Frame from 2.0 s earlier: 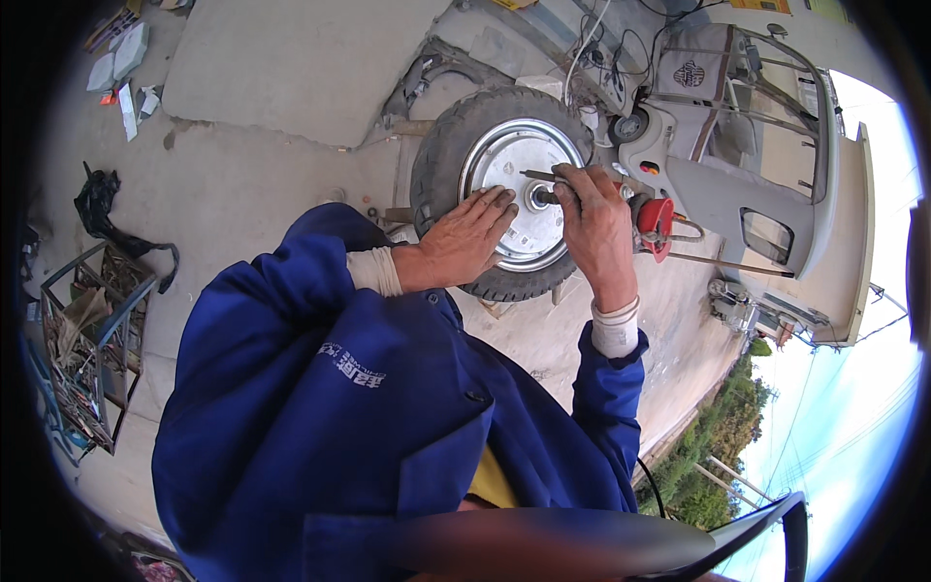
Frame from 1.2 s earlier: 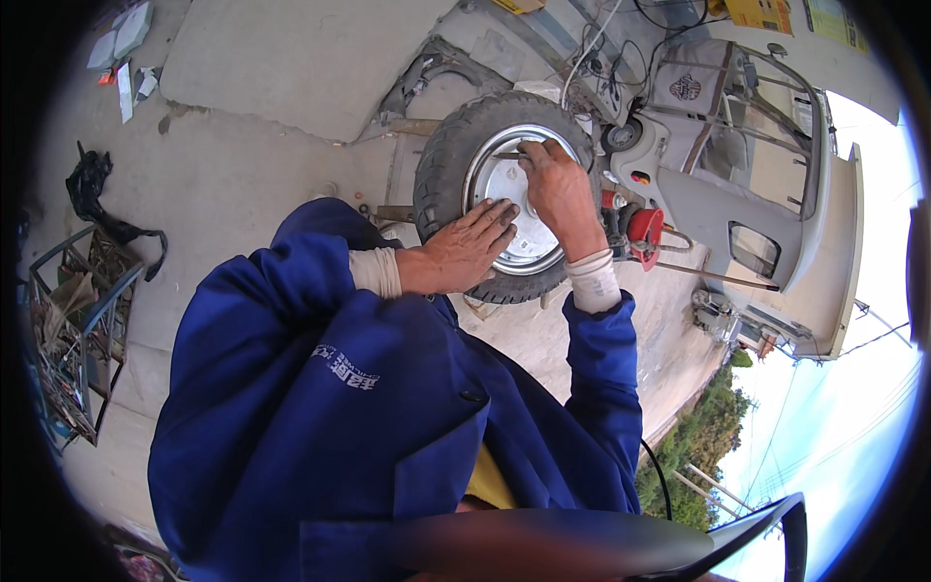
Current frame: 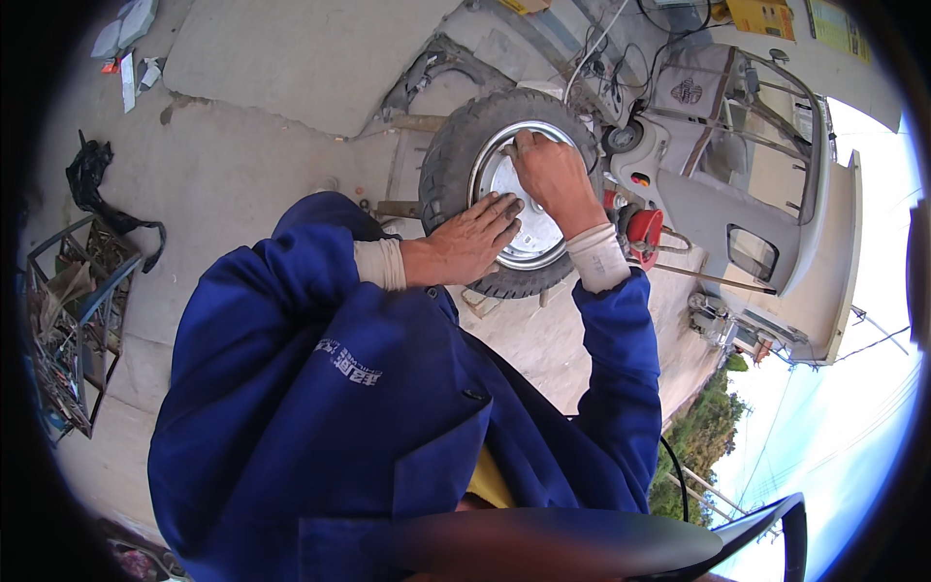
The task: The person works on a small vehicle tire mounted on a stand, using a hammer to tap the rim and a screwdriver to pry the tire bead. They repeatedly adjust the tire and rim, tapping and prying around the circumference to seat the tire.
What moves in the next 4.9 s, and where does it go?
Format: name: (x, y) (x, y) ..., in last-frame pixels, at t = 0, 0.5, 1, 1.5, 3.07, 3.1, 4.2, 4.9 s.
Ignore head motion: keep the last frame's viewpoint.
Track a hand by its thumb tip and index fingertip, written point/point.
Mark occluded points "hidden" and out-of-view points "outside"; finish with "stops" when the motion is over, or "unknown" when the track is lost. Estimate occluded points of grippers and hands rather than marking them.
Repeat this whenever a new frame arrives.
small metal socket wrench: (511, 151) (514, 149) (515, 148) (512, 148) (489, 232) (488, 233) (507, 243) (508, 230)
left hand: (495, 269)/(517, 222) (494, 267)/(517, 221) (494, 267)/(517, 221) (490, 258)/(511, 227) (450, 210)/(438, 188) (451, 208)/(438, 187) (455, 206)/(442, 202) (447, 170)/(426, 169)
right hand: (507, 150)/(526, 144) (518, 155)/(530, 141) (522, 153)/(533, 144) (515, 149)/(530, 145) (483, 240)/(496, 227) (487, 241)/(498, 229) (503, 255)/(509, 247) (491, 245)/(500, 237)

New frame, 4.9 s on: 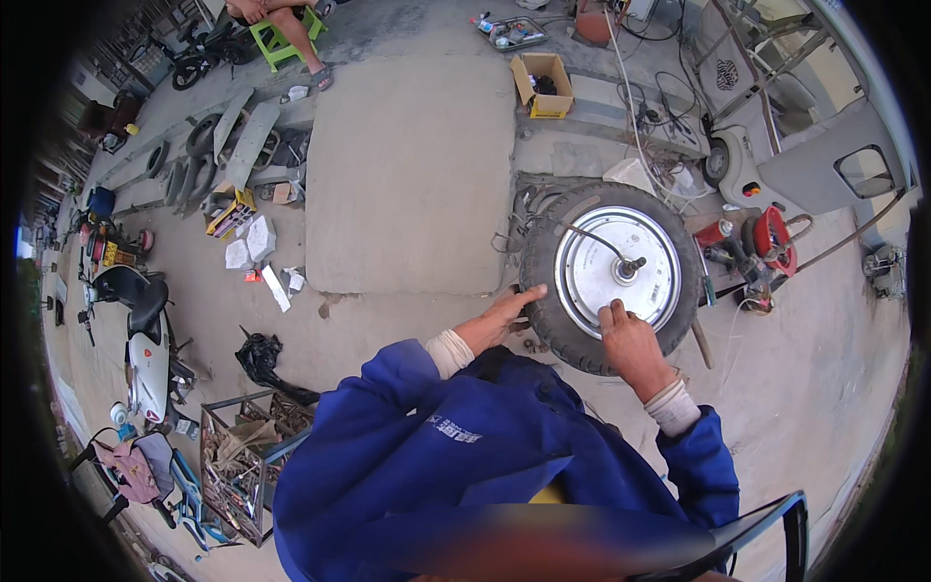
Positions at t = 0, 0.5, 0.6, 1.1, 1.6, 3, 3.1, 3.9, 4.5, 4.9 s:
small metal socket wrench: (611, 311) (617, 308) (631, 312) (636, 324) (636, 324) (631, 301) (628, 302) (628, 306) stops
left hand: (546, 287)/(539, 293) (543, 300)/(547, 298) (548, 313)/(555, 312) (542, 316)/(541, 314) (533, 363)/(518, 357) (643, 284)/(641, 295) (646, 285)/(638, 295) (642, 294)/(639, 298) (645, 294)/(641, 299) (650, 292)/(644, 296)
right hand: (605, 330)/(610, 321) (611, 327)/(618, 307) (620, 329)/(631, 308) (652, 326)/(691, 305) (664, 290)/(672, 283) (659, 281)/(667, 272) (660, 281)/(668, 272) (654, 283)/(666, 273) stops

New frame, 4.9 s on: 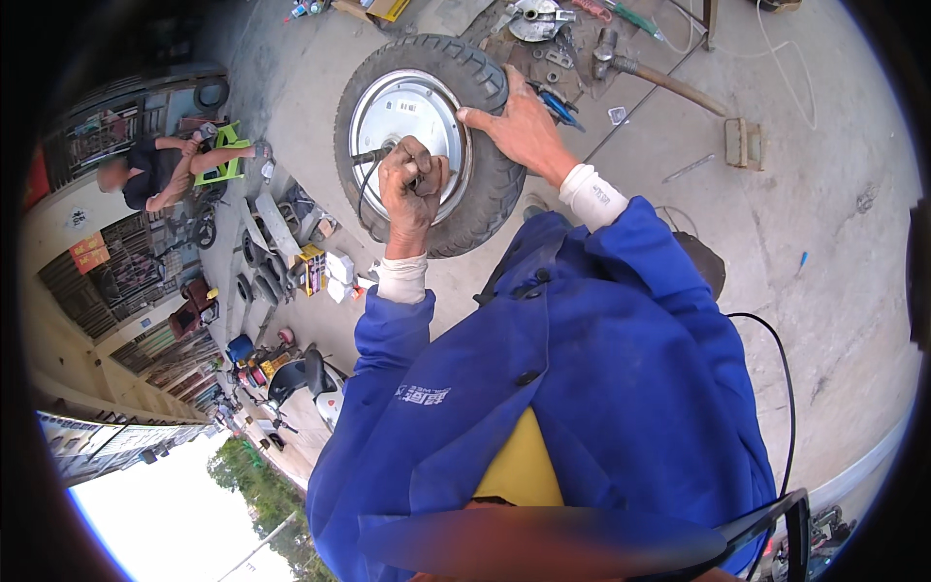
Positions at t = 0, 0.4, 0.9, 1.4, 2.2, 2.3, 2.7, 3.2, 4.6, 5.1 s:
scooter wheel with black tire and silver hub motor: (415, 144) (415, 147) (422, 142) (423, 141) (433, 132) (432, 127) (441, 131) stops
small metal socket wrench: (417, 182) (431, 183) (401, 113) (419, 87) (436, 77) (428, 72) (452, 59) (427, 55) (433, 71) (442, 67)
left hand: (407, 159)/(414, 162) (418, 161)/(425, 177) (370, 101)/(385, 111) (390, 73)/(399, 81) (437, 73)/(422, 55) (432, 72)/(420, 51) (431, 58)/(446, 57) (423, 60)/(431, 54) (434, 73)/(420, 63) (434, 70)/(435, 59)
right hand: (461, 117)/(512, 69) (465, 115)/(516, 67) (475, 110)/(530, 68) (483, 110)/(537, 72) (491, 104)/(544, 68) (490, 101)/(543, 63) (505, 102)/(541, 63) (495, 71)/(517, 40) stops

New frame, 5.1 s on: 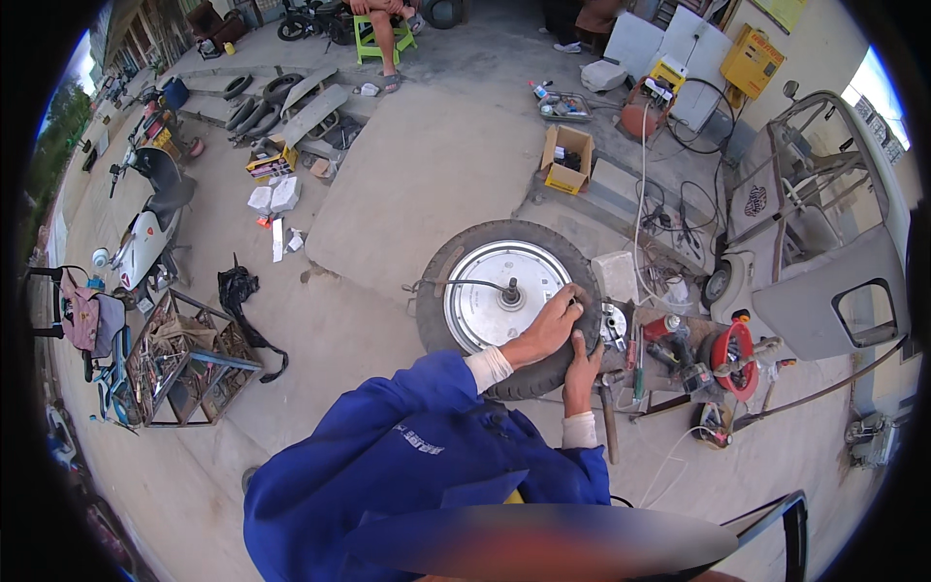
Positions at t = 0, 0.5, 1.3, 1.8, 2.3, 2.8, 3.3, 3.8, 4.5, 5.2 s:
left hand: (577, 304)/(584, 300) (576, 297)/(581, 300) (577, 297)/(580, 301) (572, 295)/(574, 291) (577, 289)/(580, 285) (580, 286)/(579, 295) (577, 284)/(577, 294) (568, 283)/(570, 288) (570, 303)/(570, 288) (584, 288)/(570, 303)
right hand: (576, 332)/(593, 332) (574, 333)/(590, 330) (574, 331)/(600, 325) (595, 253)/(629, 232) (574, 251)/(594, 222) (567, 336)/(602, 329) (564, 334)/(590, 327) stops

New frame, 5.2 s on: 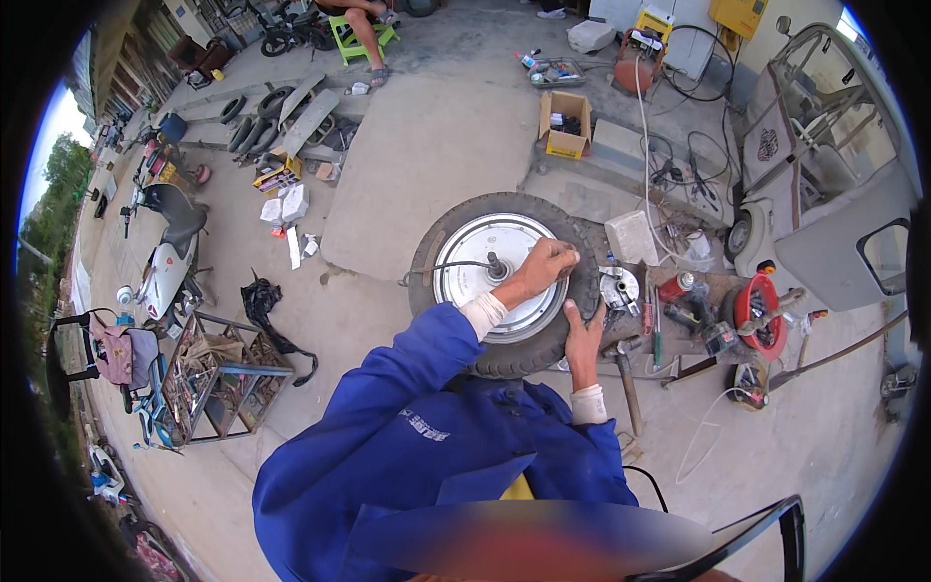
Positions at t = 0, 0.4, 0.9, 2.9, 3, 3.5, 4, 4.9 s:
small metal socket wrench: (569, 262) (576, 262) (582, 258) (497, 306) (497, 306) (503, 316) (511, 310) (499, 316)
left hand: (578, 254)/(566, 271) (585, 248)/(567, 270) (587, 247)/(582, 264) (496, 284)/(493, 314) (493, 284)/(492, 314) (503, 299)/(500, 328) (519, 296)/(507, 317) (507, 310)/(502, 324)

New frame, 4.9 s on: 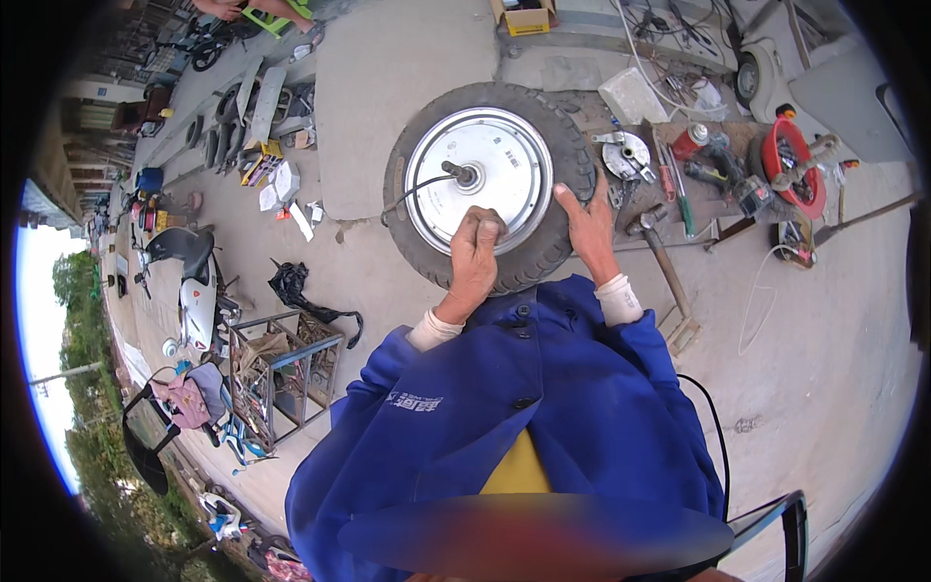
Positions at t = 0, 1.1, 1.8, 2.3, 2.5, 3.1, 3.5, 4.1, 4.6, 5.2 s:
scooter wheel with black tire and silver hub motor: (480, 182) (497, 184) (499, 187) (497, 185) (497, 185) (497, 184) (505, 186) (504, 186) (490, 189) (494, 186)
small metal socket wrench: (484, 228) (439, 106) (453, 103) (454, 113) (455, 112) (456, 112) (463, 109) (450, 111) (438, 111) (445, 118)
left hand: (489, 220)/(491, 235) (434, 80)/(433, 106) (460, 96)/(454, 107) (451, 130)/(452, 114) (445, 129)/(449, 116) (450, 133)/(457, 115) (449, 130)/(462, 113) (452, 109)/(458, 109) (444, 111)/(454, 111) (441, 115)/(451, 116)
right hand: (556, 188)/(596, 169) (583, 190)/(605, 172) (587, 193)/(606, 177) (586, 193)/(606, 176) (585, 192)/(606, 174) (586, 192)/(605, 175) (590, 193)/(612, 181) (590, 191)/(614, 185) (557, 203)/(610, 184) (561, 197)/(612, 176)

